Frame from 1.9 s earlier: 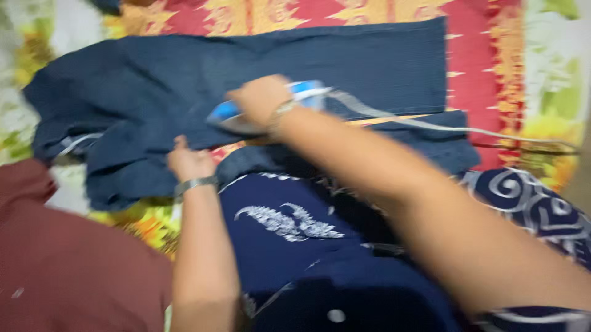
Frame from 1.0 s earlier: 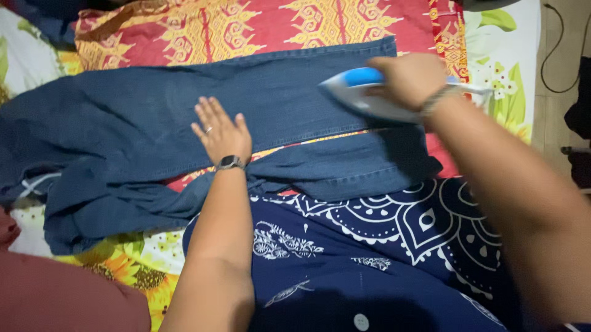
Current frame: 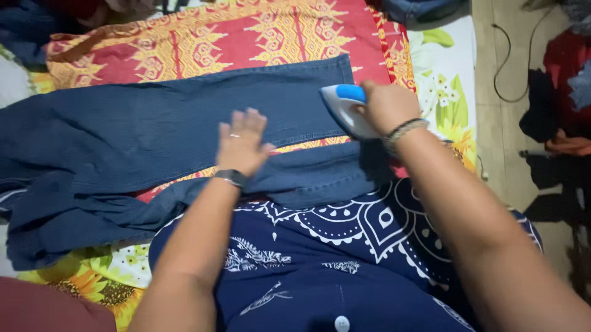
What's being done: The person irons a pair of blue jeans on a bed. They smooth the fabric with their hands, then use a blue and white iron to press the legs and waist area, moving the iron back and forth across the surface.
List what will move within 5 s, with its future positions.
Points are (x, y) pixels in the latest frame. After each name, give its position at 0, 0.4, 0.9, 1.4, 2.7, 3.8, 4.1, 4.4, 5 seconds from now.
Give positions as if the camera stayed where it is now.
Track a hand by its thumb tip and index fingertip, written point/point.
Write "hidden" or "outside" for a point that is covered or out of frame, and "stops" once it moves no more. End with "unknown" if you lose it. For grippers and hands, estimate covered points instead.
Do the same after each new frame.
blue and white iron: (356, 111) (323, 72) (309, 94) (313, 118) hidden (431, 45) (404, 54) (399, 57) (399, 57)
left hand: (269, 149)/(258, 118) (284, 156)/(275, 130) (285, 149)/(268, 123) (281, 141)/(267, 122) (275, 146)/(265, 118) (288, 144)/(266, 110) stops
right hand: (354, 109)/(366, 96) (315, 66)/(326, 52) (308, 94)/(315, 75) (316, 118)/(319, 96) unknown

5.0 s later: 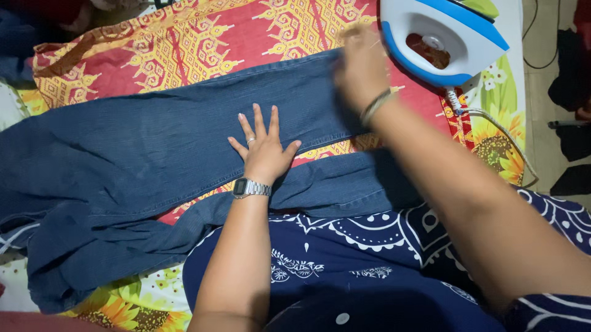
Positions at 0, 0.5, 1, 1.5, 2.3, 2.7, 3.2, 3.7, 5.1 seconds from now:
blue and white iron: (440, 41) (440, 41) (457, 30) (259, 153) (339, 123) (275, 143) (408, 93) (277, 101) (419, 75)
left hand: (300, 145)/(273, 107) (292, 137)/(264, 106) (269, 134)/(249, 108) (170, 118)/(168, 102) (174, 116)/(173, 100) (187, 119)/(185, 103) (261, 136)/(249, 114) (244, 140)/(221, 125) (306, 154)/(291, 115)
right hand: (338, 69)/(338, 47) (381, 72)/(384, 45) (439, 36)/(456, 16) (242, 171)/(255, 143) (333, 130)/(350, 99) (245, 161)/(256, 135) (385, 96)/(414, 68) (257, 111)/(276, 82) (393, 70)/(428, 51)

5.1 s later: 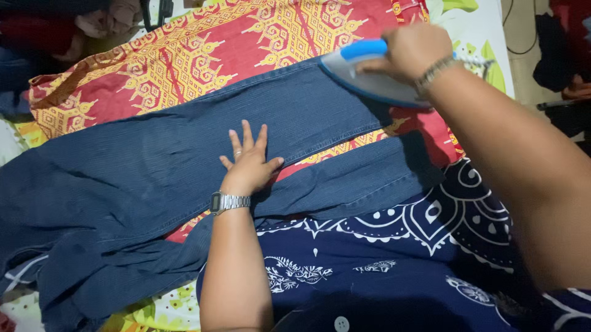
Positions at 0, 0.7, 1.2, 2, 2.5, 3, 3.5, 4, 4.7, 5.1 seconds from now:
blue and white iron: (380, 74) (368, 112) (347, 86) (246, 133) (264, 145) (261, 123) (277, 94) (326, 115) (304, 87) (351, 114)
left hand: (284, 163)/(266, 126) (282, 160)/(251, 130) (275, 152)/(252, 135) (303, 174)/(299, 178) (178, 133)/(186, 131) (186, 134)/(183, 127) (189, 132)/(185, 126) (196, 130)/(192, 124) (232, 121)/(226, 111) (245, 125)/(239, 113)
right hand: (359, 71)/(391, 48) (352, 108)/(375, 84) (327, 84)/(346, 59) (227, 143)/(241, 114) (245, 160)/(256, 137) (240, 132)/(258, 108) (254, 104)/(273, 80) (311, 122)/(328, 100) (284, 92)/(307, 69) (334, 117)/(359, 97)

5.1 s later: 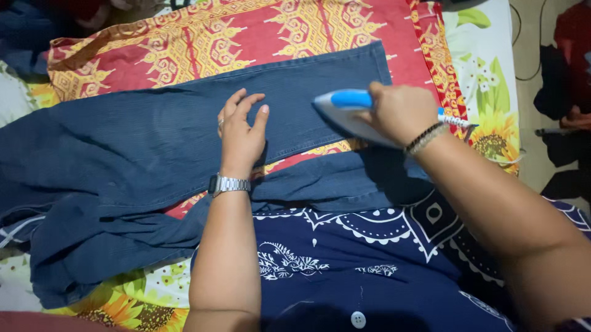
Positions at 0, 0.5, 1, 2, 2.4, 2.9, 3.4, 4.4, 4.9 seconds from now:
blue and white iron: (368, 116) (370, 87) outside (436, 23) (436, 23) (436, 23) (436, 23) (425, 15) (496, 16)
blue jeans: (174, 157) (174, 157) (174, 157) (174, 157) (197, 163) (218, 158) (283, 143) (262, 139) (262, 139)
left hand: (266, 111)/(261, 99) (281, 122)/(274, 107) (324, 147)/(324, 115) (304, 146)/(308, 120) (307, 146)/(308, 120) (322, 152)/(325, 127) (336, 168)/(340, 141) (324, 144)/(320, 132) (312, 131)/(263, 89)
right hand: (351, 115)/(378, 100) (358, 75)/(383, 59) (387, 3)/outside (424, 98)/(411, 90) (412, 90)/(413, 98) (443, 83)/(442, 77) (547, 98)/(558, 94) (397, 45)/(400, 29) (447, 5)/(452, 6)

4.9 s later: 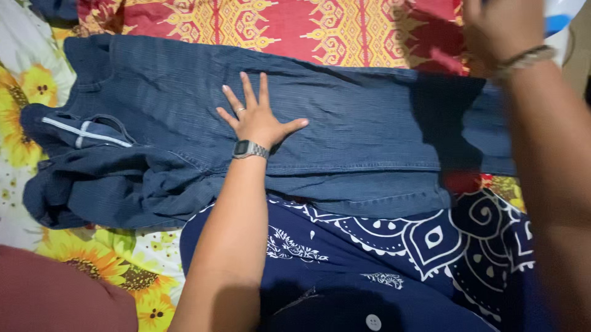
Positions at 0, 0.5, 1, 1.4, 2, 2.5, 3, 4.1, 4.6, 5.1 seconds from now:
blue and white iron: (526, 26) (526, 110) outside outside (439, 122) (354, 94) (336, 132) (333, 93) (280, 105) (274, 98)
left hand: (309, 126)/(263, 75) (332, 161)/(346, 116) (404, 146)/(418, 131) (501, 141)/(533, 128) (326, 131)/(308, 98) (281, 166)/(262, 121) (266, 146)/(263, 114) (245, 127)/(229, 94) (248, 113)/(249, 84) (247, 111)/(238, 84)
right hand: (472, 7)/(478, 8) (542, 83)/(528, 79) outside outside (416, 129)/(449, 108) (321, 89)/(352, 79) (306, 137)/(333, 122) (296, 89)/(325, 77) (248, 111)/(264, 90) (250, 113)/(274, 87)

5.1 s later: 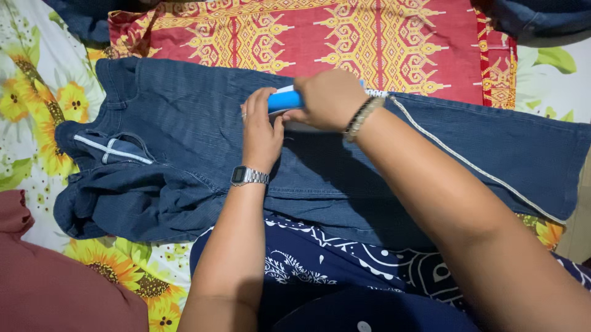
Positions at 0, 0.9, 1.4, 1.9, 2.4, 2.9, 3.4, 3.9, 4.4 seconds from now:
blue and white iron: (309, 103) (316, 128) (363, 108) (403, 119) (335, 141) (335, 99) (315, 143) (294, 114) (280, 94)
blue jeans: (282, 152) (282, 152) (282, 152) (282, 152) (282, 152) (285, 147) (271, 139) (262, 146) (264, 139)
left hand: (281, 116)/(274, 90) (281, 146)/(254, 104) (286, 145)/(245, 103) (299, 161)/(279, 120) (311, 180)/(306, 178) (378, 199)/(380, 191) (407, 239)/(387, 220) (380, 224)/(389, 192) (385, 223)/(379, 197)
right hand: (287, 118)/(309, 93) (295, 134)/(316, 114) (341, 106)/(361, 90) (383, 118)/(408, 100) (319, 144)/(338, 121) (316, 95)/(337, 72) (298, 152)/(315, 127) (275, 120)/(297, 100) (256, 95)/(280, 76)

